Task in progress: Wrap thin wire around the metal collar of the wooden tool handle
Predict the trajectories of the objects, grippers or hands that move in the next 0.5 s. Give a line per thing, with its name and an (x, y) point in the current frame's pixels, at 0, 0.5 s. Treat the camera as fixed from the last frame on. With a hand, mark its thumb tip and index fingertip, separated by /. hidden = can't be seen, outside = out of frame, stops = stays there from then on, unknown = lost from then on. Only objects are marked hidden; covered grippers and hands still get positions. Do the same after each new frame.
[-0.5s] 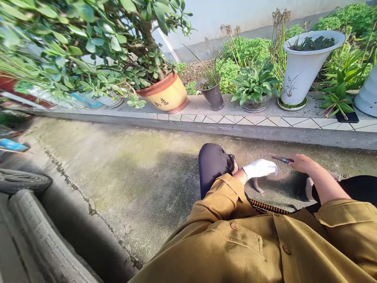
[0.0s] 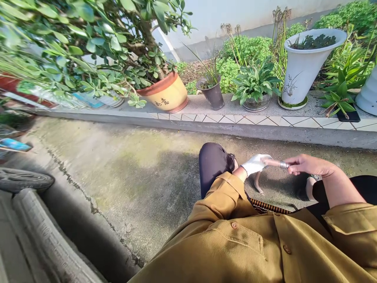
wooden tool handle with metal collar: (287, 166) (295, 152)
right hand: (287, 169)/(286, 171) (293, 154)/(293, 155)

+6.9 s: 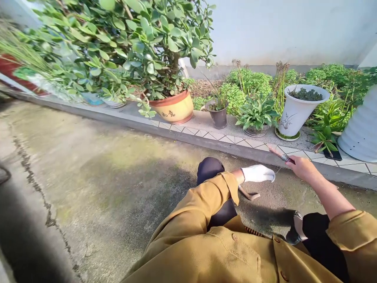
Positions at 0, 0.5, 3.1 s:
wooden tool handle with metal collar: (290, 160) (276, 167) (283, 177)
thin metal wire: (282, 162) (271, 165) hidden
left hand: (273, 179)/(271, 183) (265, 159)/(264, 162) unknown
right hand: (286, 163)/(286, 163) (273, 169)/(272, 172) (283, 180)/(283, 181)

